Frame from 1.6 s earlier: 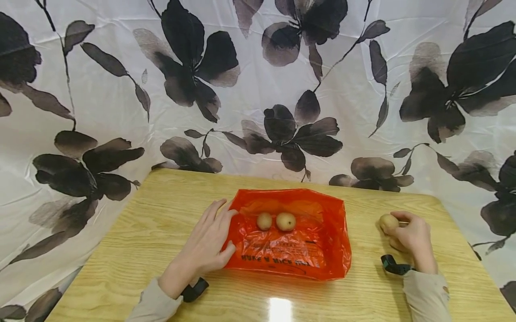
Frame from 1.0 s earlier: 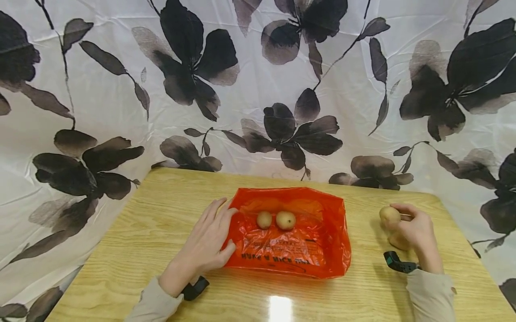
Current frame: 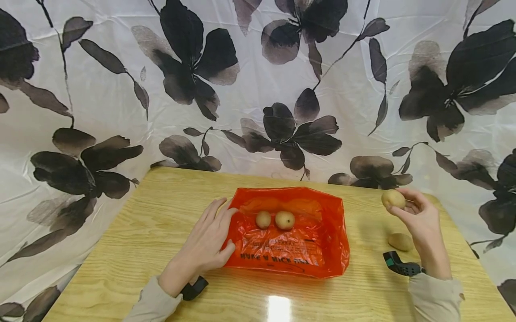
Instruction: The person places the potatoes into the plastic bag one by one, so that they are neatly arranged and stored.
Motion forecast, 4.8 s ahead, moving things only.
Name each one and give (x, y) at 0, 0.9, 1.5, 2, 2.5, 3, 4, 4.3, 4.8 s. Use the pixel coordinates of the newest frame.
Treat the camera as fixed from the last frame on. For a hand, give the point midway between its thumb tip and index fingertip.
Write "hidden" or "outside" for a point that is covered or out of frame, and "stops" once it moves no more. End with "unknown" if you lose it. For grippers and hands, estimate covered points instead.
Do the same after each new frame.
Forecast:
small yellow potato: (393, 200) (376, 191) (351, 188) (333, 191) (321, 198) (309, 206) (302, 221) (300, 222) hidden
right hand: (380, 198) (364, 191) (341, 189) (321, 191) (311, 198) (300, 206) (295, 215) (293, 216) (291, 218)

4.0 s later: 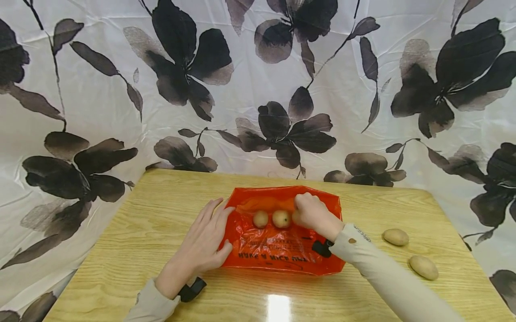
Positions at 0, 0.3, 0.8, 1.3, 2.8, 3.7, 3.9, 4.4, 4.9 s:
right hand: (292, 212) (290, 213) (288, 215) (289, 217) (300, 208) (372, 194) (384, 197) (392, 209) (384, 225)

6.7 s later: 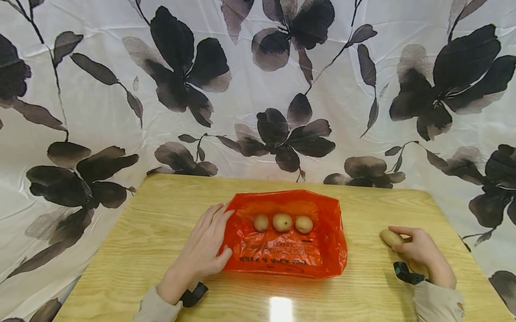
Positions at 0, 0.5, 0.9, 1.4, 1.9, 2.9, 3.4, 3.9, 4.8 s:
small yellow potato: (392, 239) (388, 239) (386, 239) (378, 238) (368, 236) (362, 230) (361, 224) (364, 219) (356, 210)
right hand: (381, 234) (377, 236) (374, 239) (365, 237) (357, 234) (351, 231) (352, 226) (353, 221) (346, 212)

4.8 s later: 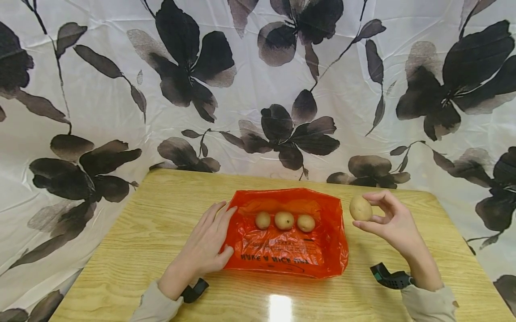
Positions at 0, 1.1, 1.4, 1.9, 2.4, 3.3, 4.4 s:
small yellow potato: (360, 209) (318, 200) (305, 200) (287, 205) (277, 215) (270, 235) (270, 241)
right hand: (350, 212) (309, 206) (295, 203) (275, 205) (267, 216) (263, 236) (264, 235)

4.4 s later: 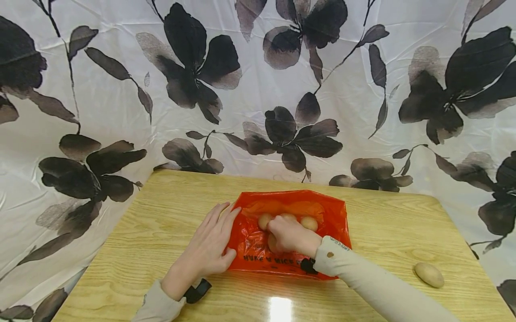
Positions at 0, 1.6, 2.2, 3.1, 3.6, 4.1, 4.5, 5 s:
right hand: (267, 236) (270, 237) (270, 239) (294, 209) (339, 197) (385, 203) (408, 217) (415, 239)

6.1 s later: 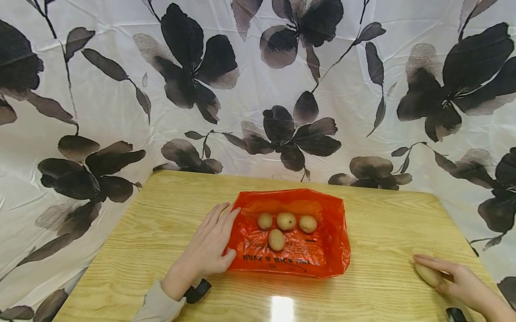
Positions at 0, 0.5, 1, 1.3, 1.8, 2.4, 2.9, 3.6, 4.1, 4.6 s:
oblong yellow potato: (429, 274) (428, 275) (422, 273) (418, 272) (413, 269) (409, 264) (408, 259) (408, 252) (402, 246) (391, 240)
right hand: (412, 271) (412, 272) (403, 272) (400, 271) (396, 269) (391, 263) (391, 257) (390, 251) (385, 245) (376, 240)

